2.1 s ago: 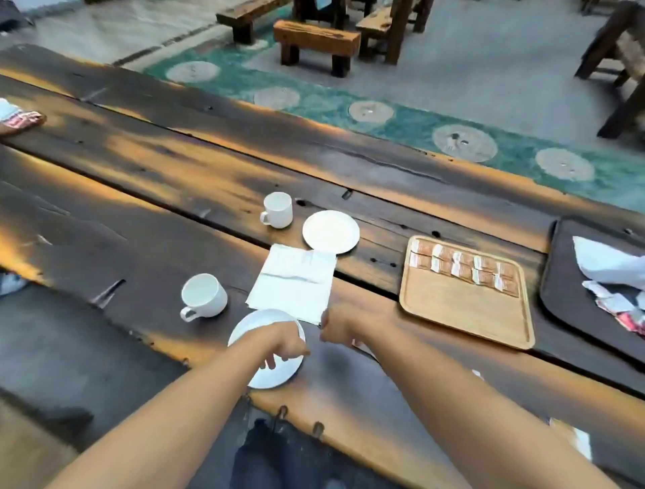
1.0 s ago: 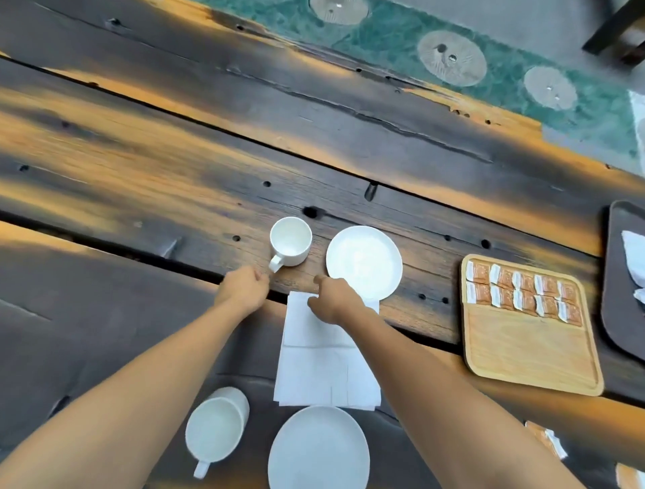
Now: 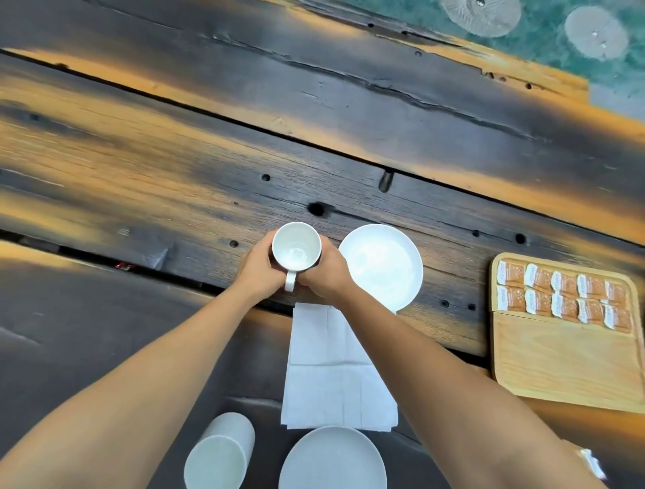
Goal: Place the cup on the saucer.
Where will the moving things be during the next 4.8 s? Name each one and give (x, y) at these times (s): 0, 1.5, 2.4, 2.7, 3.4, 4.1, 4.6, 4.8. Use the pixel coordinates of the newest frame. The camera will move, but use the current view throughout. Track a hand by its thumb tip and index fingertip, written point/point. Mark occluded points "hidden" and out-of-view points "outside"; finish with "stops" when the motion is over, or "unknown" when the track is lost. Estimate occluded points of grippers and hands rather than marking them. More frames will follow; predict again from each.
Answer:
white ceramic cup: (296, 249) (385, 256) (391, 261) stops
left hand: (295, 277)/(291, 234) (375, 281)/(378, 237) (377, 285)/(378, 245) (376, 285)/(370, 243) (348, 380)/(353, 362) outside outside outside/(188, 478)
right hand: (293, 273)/(296, 241) (379, 277)/(384, 246) (389, 281)/(395, 257) (378, 284)/(394, 255) (390, 381)/(397, 345) outside outside/(257, 470) outside/(252, 456)

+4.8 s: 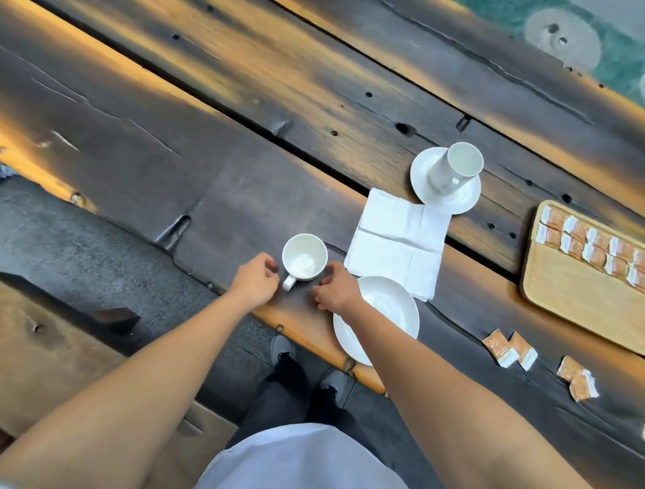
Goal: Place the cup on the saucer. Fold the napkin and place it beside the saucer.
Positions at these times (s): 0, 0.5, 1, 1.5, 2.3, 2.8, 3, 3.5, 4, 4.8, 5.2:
white ceramic cup: (304, 258) (305, 259) (309, 260) (371, 289) (392, 318) (384, 320) stops
left hand: (270, 275)/(275, 269) (293, 269)/(302, 240) (291, 273)/(304, 241) (350, 301)/(366, 269) (373, 328)/(388, 296) (362, 333)/(374, 300) (364, 330)/(374, 297) (365, 333)/(376, 299) (354, 349)/(351, 320) (418, 418)/(426, 427) (458, 442)/(464, 449)
right hand: (315, 291)/(321, 274) (304, 278)/(310, 248) (313, 281)/(310, 253) (377, 315)/(376, 281) (396, 345)/(398, 307) (391, 343)/(392, 311) (388, 342)/(392, 309) (387, 342)/(395, 309) (398, 362)/(403, 336) (438, 428)/(434, 418) (475, 462)/(468, 453)

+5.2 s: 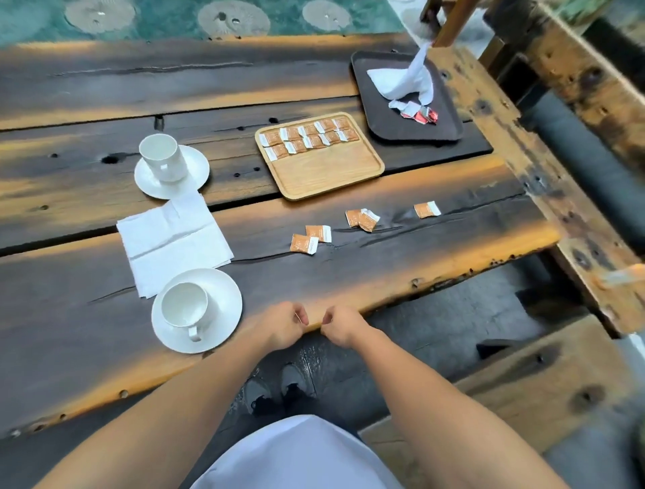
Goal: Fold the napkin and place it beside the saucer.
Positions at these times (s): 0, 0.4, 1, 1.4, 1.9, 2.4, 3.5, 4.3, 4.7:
white paper napkin: (174, 242) (174, 242) (174, 242) (174, 242) (177, 243) (197, 232) (215, 229) (219, 238) (222, 242)
left hand: (298, 326)/(306, 326) (271, 302)/(279, 303) (224, 241)/(231, 241) (194, 232)/(199, 230) (144, 220)/(116, 219) (147, 204)/(147, 208) (170, 235)/(175, 230) (166, 234)/(182, 231) (184, 230)/(180, 228)
right hand: (326, 326)/(326, 325) (294, 311)/(290, 313) (250, 240)/(249, 248) (215, 217)/(220, 219) (199, 196)/(201, 198) (220, 189)/(220, 193) (257, 211)/(253, 210) (255, 212)/(248, 214) (246, 214)/(247, 209)

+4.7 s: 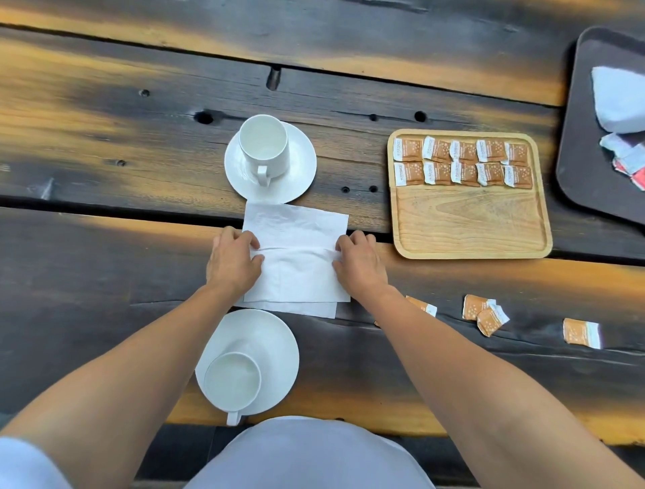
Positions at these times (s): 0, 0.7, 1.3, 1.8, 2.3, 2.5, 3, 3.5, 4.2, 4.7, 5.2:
white paper napkin: (297, 274) (298, 260) (301, 275) (307, 270) (301, 265) (306, 266) (319, 259) (310, 252) (349, 189) (345, 178) (342, 180)
left hand: (260, 252)/(257, 246) (264, 239)/(262, 243) (265, 256)/(295, 251) (304, 264)/(313, 248) (299, 268)/(308, 244) (305, 274)/(306, 248) (310, 231)/(313, 237) (287, 219)/(299, 230) (328, 186)/(320, 190) (330, 182)/(319, 185) (283, 217)/(281, 209)
right hand: (339, 257)/(342, 247) (343, 246)/(346, 245) (340, 245)/(343, 247) (315, 238)/(329, 221) (317, 255)/(317, 248) (323, 254)/(321, 251) (322, 234)/(328, 234) (320, 239)/(322, 234) (369, 175)/(370, 172) (370, 166)/(370, 159) (356, 221)/(358, 219)

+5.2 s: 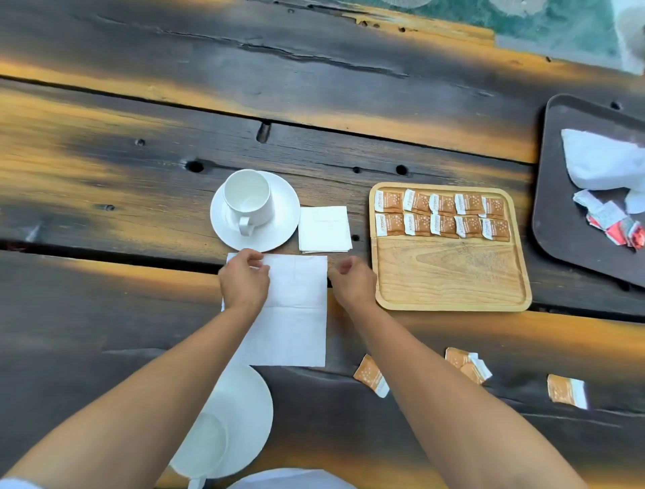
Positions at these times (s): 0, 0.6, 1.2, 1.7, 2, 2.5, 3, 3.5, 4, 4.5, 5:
white paper napkin: (282, 309) (285, 308) (293, 315) (293, 317) (296, 320) (297, 331) (292, 307) (296, 304) (297, 311) (257, 329) (132, 371)
left hand: (263, 266)/(261, 258) (247, 286)/(241, 284) (241, 323)/(245, 320) (239, 314)/(249, 296) (264, 310)/(258, 294) (293, 305)/(292, 307) (279, 300)/(275, 278) (274, 304)/(273, 296) (274, 294)/(276, 302) (237, 327)/(245, 319) (84, 393)/(91, 384)
right hand: (336, 271)/(339, 268) (317, 292)/(320, 276) (354, 317)/(335, 315) (341, 314)/(335, 295) (334, 310)/(329, 292) (331, 306)/(328, 285) (305, 312)/(315, 292) (308, 311)/(309, 307) (313, 292)/(320, 302) (271, 344)/(273, 332) (126, 395)/(138, 384)

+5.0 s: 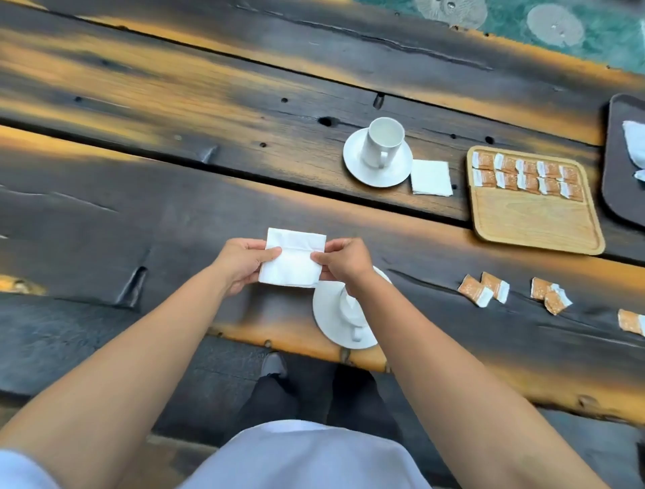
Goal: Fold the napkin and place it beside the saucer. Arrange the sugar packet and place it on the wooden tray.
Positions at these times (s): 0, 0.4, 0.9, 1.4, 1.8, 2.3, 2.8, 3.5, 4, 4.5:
white ceramic cup: (353, 311) (353, 311) (353, 311) (353, 311) (353, 311) (353, 311) (353, 311) (359, 301) stops
white paper napkin: (292, 258) (270, 290) (279, 302) (278, 303) (270, 301) stops
left hand: (280, 254)/(280, 251) (250, 286)/(252, 283) (258, 290)/(255, 293) (261, 296)/(264, 297) (312, 365)/(306, 372) (436, 378)/(423, 385) (405, 361)/(401, 373) (352, 323)/(343, 287) (330, 309)/(333, 286) (457, 298)/(463, 294)
right hand: (312, 258)/(318, 253) (295, 291)/(292, 293) (306, 297)/(306, 297) (292, 305)/(298, 306) (333, 363)/(338, 364) (470, 377)/(463, 375) (436, 353)/(425, 353) (362, 324)/(373, 291) (375, 327)/(380, 290) (499, 318)/(488, 309)

